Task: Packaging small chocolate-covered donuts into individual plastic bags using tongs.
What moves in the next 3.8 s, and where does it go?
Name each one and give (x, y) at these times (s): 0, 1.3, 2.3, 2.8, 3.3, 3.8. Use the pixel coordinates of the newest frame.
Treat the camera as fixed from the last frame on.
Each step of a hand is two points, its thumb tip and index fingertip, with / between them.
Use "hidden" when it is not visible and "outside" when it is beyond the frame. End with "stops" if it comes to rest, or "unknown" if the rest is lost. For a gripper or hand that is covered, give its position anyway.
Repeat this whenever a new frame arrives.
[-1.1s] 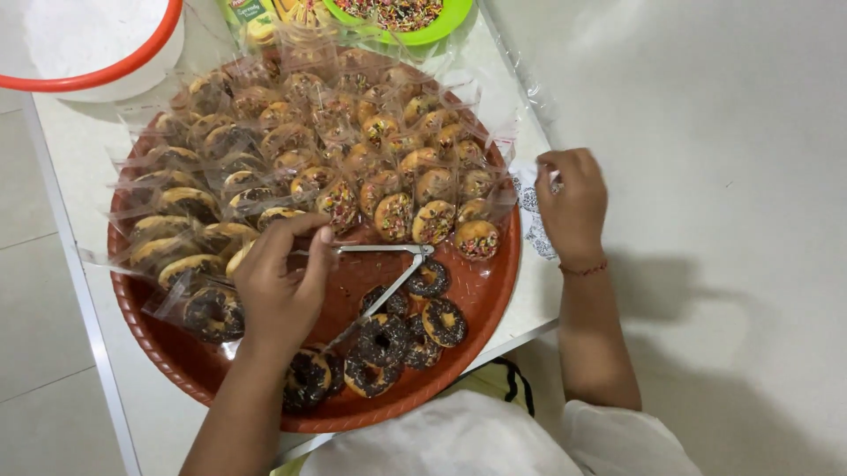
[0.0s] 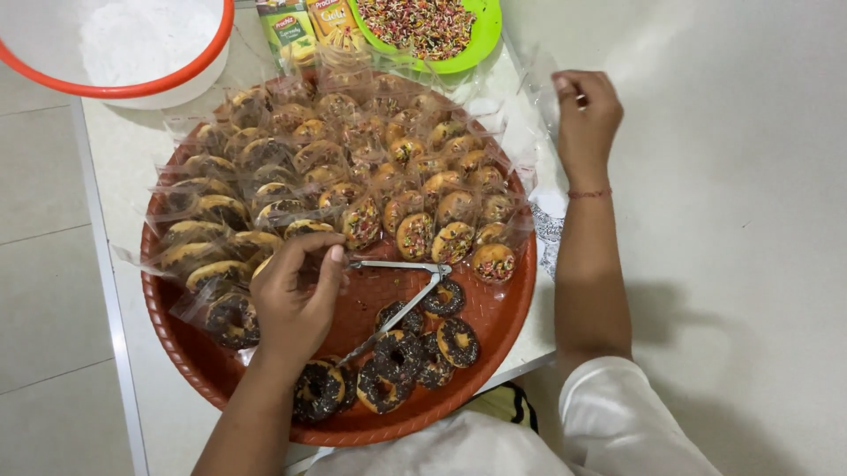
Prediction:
small clear plastic bag: (543, 90) (365, 233) (360, 225) (353, 229) (358, 230) (361, 234)
left hand: (341, 249)/(341, 240) (350, 244)/(342, 236) (356, 259)/(361, 255) (334, 242)/(337, 243) stops
right hand: (561, 80)/(556, 78) (389, 239)/(392, 223) (374, 261)/(364, 244) (375, 268)/(379, 251) (386, 250)/(390, 242) (392, 240)/(393, 232)

